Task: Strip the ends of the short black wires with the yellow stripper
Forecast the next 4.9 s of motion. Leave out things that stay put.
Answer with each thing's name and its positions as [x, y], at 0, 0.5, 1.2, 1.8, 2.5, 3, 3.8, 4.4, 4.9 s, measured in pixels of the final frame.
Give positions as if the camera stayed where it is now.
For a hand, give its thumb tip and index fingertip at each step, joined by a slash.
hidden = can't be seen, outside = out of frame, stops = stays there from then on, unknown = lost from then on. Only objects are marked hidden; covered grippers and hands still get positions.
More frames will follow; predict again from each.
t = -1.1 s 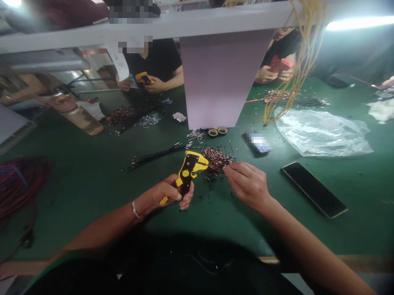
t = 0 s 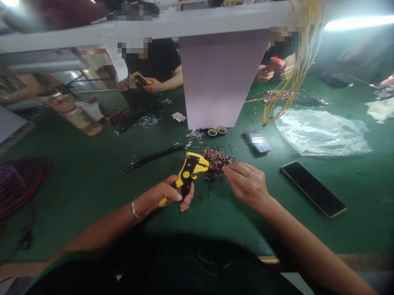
left hand: [180, 200]/[193, 194] [180, 201]/[193, 194] [180, 201]/[193, 195] [180, 200]/[193, 194] [180, 200]/[193, 194] [186, 198]/[193, 194] [189, 202]/[191, 196] [185, 195]/[188, 191] [175, 190]/[181, 184]
right hand: [230, 173]/[221, 171] [230, 173]/[219, 171] [230, 173]/[220, 171] [230, 173]/[221, 173] [230, 173]/[222, 172] [229, 173]/[221, 173] [227, 174]/[219, 173] [228, 177]/[218, 175] [236, 175]/[228, 176]

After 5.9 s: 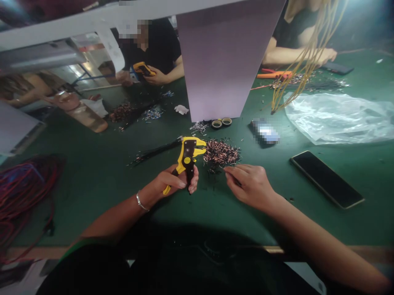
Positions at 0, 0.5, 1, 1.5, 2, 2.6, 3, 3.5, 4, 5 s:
yellow and black wire stripper: [187, 161] [193, 167] [193, 168] [195, 170] [196, 173] [196, 175] [195, 176] [196, 176] [197, 168] [193, 172]
short black wire: [223, 169] [220, 174] [222, 182] [221, 191] [218, 197] [216, 200] [216, 200] [216, 200] [223, 174] [221, 171]
left hand: [182, 188]/[196, 174] [185, 194]/[203, 181] [186, 195]/[203, 183] [188, 198]/[204, 184] [191, 200]/[205, 186] [197, 198]/[202, 190] [201, 196]/[201, 190] [202, 192]/[197, 190] [189, 190]/[200, 186] [180, 194]/[199, 192]
right hand: [228, 173]/[221, 174] [225, 176]/[218, 179] [227, 180]/[225, 188] [222, 180]/[222, 187] [221, 182]/[218, 187] [218, 184]/[217, 189] [218, 184]/[217, 190] [217, 183]/[217, 188] [221, 174]/[222, 180] [224, 173]/[220, 178]

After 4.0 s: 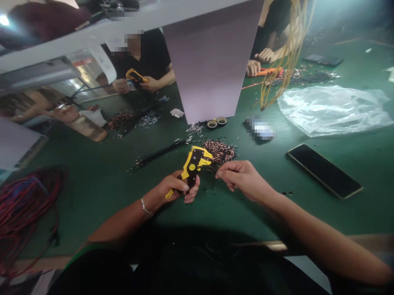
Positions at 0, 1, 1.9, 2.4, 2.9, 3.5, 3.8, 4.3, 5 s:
yellow and black wire stripper: [191, 169] [187, 173] [187, 175] [186, 174] [186, 173] [185, 172] [185, 173] [184, 172] [188, 173]
left hand: [185, 191]/[195, 186] [175, 196]/[194, 192] [178, 197]/[193, 195] [180, 197]/[193, 194] [184, 195]/[191, 194] [186, 196]/[190, 192] [185, 198]/[189, 193] [187, 196]/[190, 192] [192, 193]/[197, 189]
right hand: [214, 173]/[216, 179] [217, 171]/[214, 177] [217, 172]/[216, 179] [217, 172]/[216, 179] [217, 171]/[217, 178] [217, 170]/[216, 175] [217, 170]/[216, 175] [218, 170]/[215, 174] [220, 168]/[219, 171]

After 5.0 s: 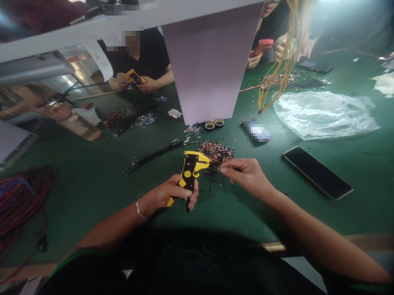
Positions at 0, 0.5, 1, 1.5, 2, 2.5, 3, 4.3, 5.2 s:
yellow and black wire stripper: [188, 175] [187, 177] [180, 165] [183, 169] [185, 171] [186, 166] [184, 166] [195, 178] [194, 179]
short black wire: [218, 168] [218, 168] [222, 168] [221, 168] [219, 169] [222, 165] [223, 165] [210, 180] [209, 183]
left hand: [192, 195]/[197, 191] [195, 198]/[194, 194] [185, 187]/[186, 182] [181, 194]/[193, 184] [183, 197]/[196, 182] [175, 198]/[197, 172] [178, 193]/[198, 170] [191, 209]/[201, 196] [199, 202]/[201, 192]
right hand: [221, 170]/[219, 173] [220, 170]/[218, 174] [221, 168]/[220, 173] [222, 169]/[218, 172] [222, 169]/[217, 175] [223, 165]/[219, 169] [225, 167]/[219, 170] [216, 182]/[218, 195] [216, 185]/[219, 197]

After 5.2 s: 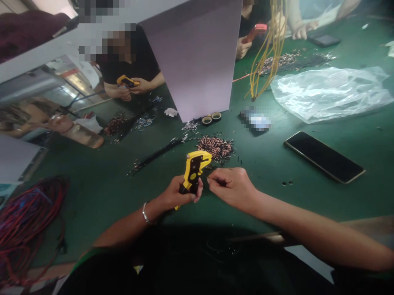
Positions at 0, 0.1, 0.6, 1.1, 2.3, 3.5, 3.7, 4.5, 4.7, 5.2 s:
yellow and black wire stripper: [193, 175] [193, 176] [191, 174] [189, 168] [183, 170] [179, 174] [176, 172] [175, 173] [178, 171] [196, 179]
short black wire: [207, 178] [207, 177] [205, 177] [208, 170] [234, 173] [237, 178] [239, 177] [200, 182] [200, 174] [198, 203]
left hand: [199, 198]/[201, 188] [200, 196]/[201, 187] [200, 190]/[195, 188] [195, 192]/[201, 180] [173, 194]/[199, 182] [170, 209]/[199, 178] [172, 204]/[194, 177] [170, 207]/[194, 185] [175, 209]/[194, 179] [196, 206]/[203, 185]
right hand: [214, 180]/[218, 191] [214, 180]/[218, 191] [210, 180]/[209, 188] [213, 171]/[210, 180] [225, 157]/[224, 158] [227, 156]/[225, 160] [230, 158]/[229, 159] [200, 184]/[193, 188] [201, 173]/[198, 176] [195, 178]/[196, 184]

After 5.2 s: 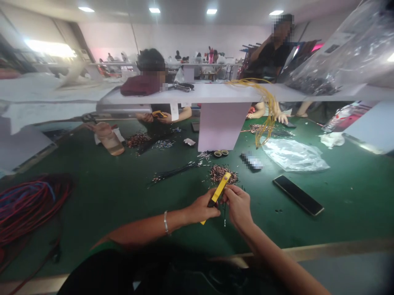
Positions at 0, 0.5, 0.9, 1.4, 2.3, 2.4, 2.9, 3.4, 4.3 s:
yellow and black wire stripper: [218, 193] [219, 195] [221, 189] [218, 179] [212, 178] [212, 179] [216, 181] stops
short black wire: [225, 208] [231, 208] [230, 186] [234, 183] [240, 184] [240, 185] [236, 187] stops
left hand: [218, 214]/[223, 198] [220, 225]/[220, 206] [224, 216]/[227, 197] [220, 208]/[228, 190] [215, 205]/[218, 194] [215, 204]/[218, 193] [222, 207]/[225, 191] [224, 205]/[225, 192] [226, 202]/[225, 196]
right hand: [223, 188]/[224, 193] [226, 190]/[226, 196] [231, 186]/[228, 190] [237, 185]/[231, 184] [242, 186]/[239, 190] [243, 186]/[239, 190] [238, 188]/[235, 193] [240, 187]/[239, 200] [239, 186]/[241, 200]

